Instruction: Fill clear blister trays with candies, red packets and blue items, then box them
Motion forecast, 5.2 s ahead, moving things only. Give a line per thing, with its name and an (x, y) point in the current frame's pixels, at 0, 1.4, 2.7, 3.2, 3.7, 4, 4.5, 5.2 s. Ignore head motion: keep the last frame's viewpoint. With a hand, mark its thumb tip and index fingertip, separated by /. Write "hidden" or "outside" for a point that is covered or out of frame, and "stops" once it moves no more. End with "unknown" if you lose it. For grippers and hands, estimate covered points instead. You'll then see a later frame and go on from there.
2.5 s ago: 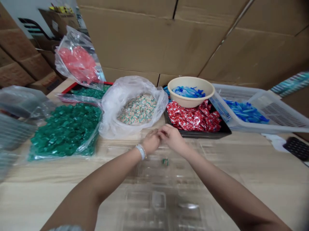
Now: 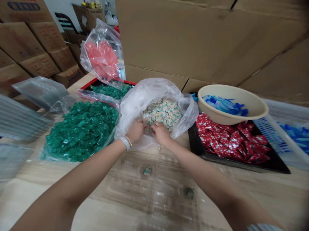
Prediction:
small stack of green-and-white candies: hidden (150, 130) (151, 132) (154, 133) (156, 134) (158, 134) stops
left hand: (144, 129)/(147, 131) (147, 130)/(151, 127) (146, 127)/(149, 126) (145, 129)/(148, 129) (149, 133)/(149, 133) (148, 127)/(149, 127) (148, 129)/(150, 132) (149, 132)/(146, 130)
right hand: (152, 132)/(151, 130) (152, 132)/(150, 130) (151, 133)/(150, 131) (158, 129)/(155, 127) (157, 136)/(153, 134) (159, 136)/(154, 134) stops

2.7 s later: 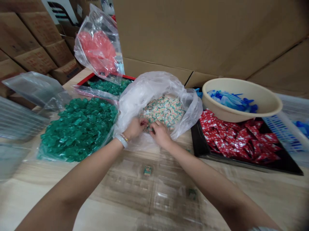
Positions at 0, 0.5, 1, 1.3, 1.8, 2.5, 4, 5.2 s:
small stack of green-and-white candies: (151, 130) (154, 131) (157, 132) (159, 132) (159, 134) (159, 134) (160, 135) (162, 134)
left hand: (145, 125)/(149, 124) (145, 127)/(148, 127) (150, 131)/(149, 131) (148, 125)/(149, 125) (148, 128)/(150, 130) (149, 130)/(146, 128) (144, 125)/(143, 126) (156, 126)/(157, 127)
right hand: (151, 131)/(150, 129) (158, 127)/(156, 125) (158, 134)/(154, 132) (159, 135)/(155, 133) (160, 136)/(156, 133) (160, 137)/(156, 134) (160, 137)/(156, 134) (163, 135)/(160, 133)

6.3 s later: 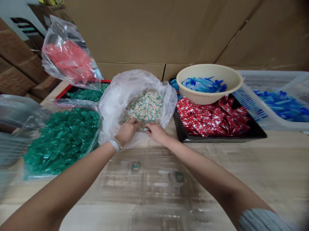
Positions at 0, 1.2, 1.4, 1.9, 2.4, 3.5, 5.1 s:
small stack of green-and-white candies: (139, 126) (145, 132) (176, 230) outside outside outside hidden
small stack of green-and-white candies: (146, 129) (162, 133) (212, 187) outside outside outside hidden
left hand: (138, 127)/(141, 127) (149, 140)/(150, 137) (176, 224)/(180, 218) outside outside outside (138, 125)/(141, 122)
right hand: (147, 130)/(144, 128) (165, 140)/(160, 138) (214, 194)/(208, 190) outside outside outside (144, 118)/(141, 119)

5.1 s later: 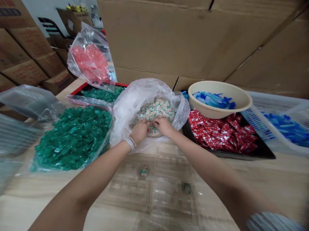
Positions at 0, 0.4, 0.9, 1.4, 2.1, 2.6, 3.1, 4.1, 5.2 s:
left hand: (149, 130)/(151, 127) (149, 131)/(151, 130) (150, 134)/(150, 136) (145, 129)/(150, 127) (145, 133)/(145, 132) (143, 133)/(145, 132) (143, 133)/(146, 130) (149, 134)/(151, 133) (145, 133)/(147, 132)
right hand: (155, 123)/(152, 124) (156, 130)/(155, 133) (152, 133)/(151, 133) (153, 127)/(151, 127) (153, 125)/(149, 125) (149, 127)/(148, 128) (147, 129)/(145, 130) (162, 130)/(158, 128) (162, 132)/(158, 132)

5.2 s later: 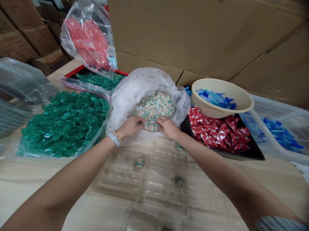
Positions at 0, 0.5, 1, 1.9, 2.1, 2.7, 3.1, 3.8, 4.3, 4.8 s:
small stack of green-and-white candies: hidden hidden (148, 129) (149, 128) (149, 129) (147, 126) (144, 124) (218, 160) (215, 160) (213, 159)
small stack of green-and-white candies: hidden (151, 128) (151, 129) (151, 129) (151, 129) (152, 128) (147, 122) (256, 164) (231, 156) (236, 160)
left hand: (144, 126)/(146, 125) (144, 125)/(146, 126) (145, 130)/(149, 130) (149, 130)/(153, 130) (148, 130)/(153, 129) (148, 128)/(151, 127) (147, 125)/(147, 124) (228, 165)/(228, 161) (226, 167)/(226, 162) (221, 169)/(218, 162)
right hand: (160, 126)/(156, 126) (153, 131)/(149, 129) (153, 130)/(149, 129) (157, 131)/(153, 130) (156, 131)/(151, 130) (155, 130)/(152, 130) (155, 125)/(151, 124) (289, 182)/(281, 178) (258, 170)/(250, 166) unknown

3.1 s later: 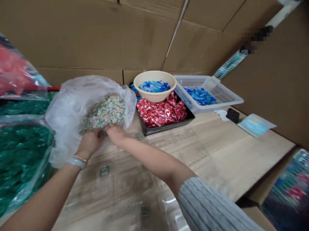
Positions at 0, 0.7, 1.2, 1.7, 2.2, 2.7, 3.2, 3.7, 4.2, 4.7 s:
small stack of green-and-white candies: (101, 133) (170, 134) (169, 134) stops
small stack of green-and-white candies: (105, 131) (195, 124) (184, 125) (185, 127) (187, 130) stops
left hand: (102, 134)/(103, 133) (174, 135)/(174, 132) (174, 136)/(174, 133) (162, 141)/(161, 137) (97, 116)/(99, 114) (100, 123)/(103, 120) (101, 131)/(103, 126) (100, 130)/(101, 126) (99, 129)/(101, 125) (101, 129)/(105, 124)
right hand: (108, 131)/(106, 131) (205, 127)/(203, 127) (195, 128)/(191, 127) unknown

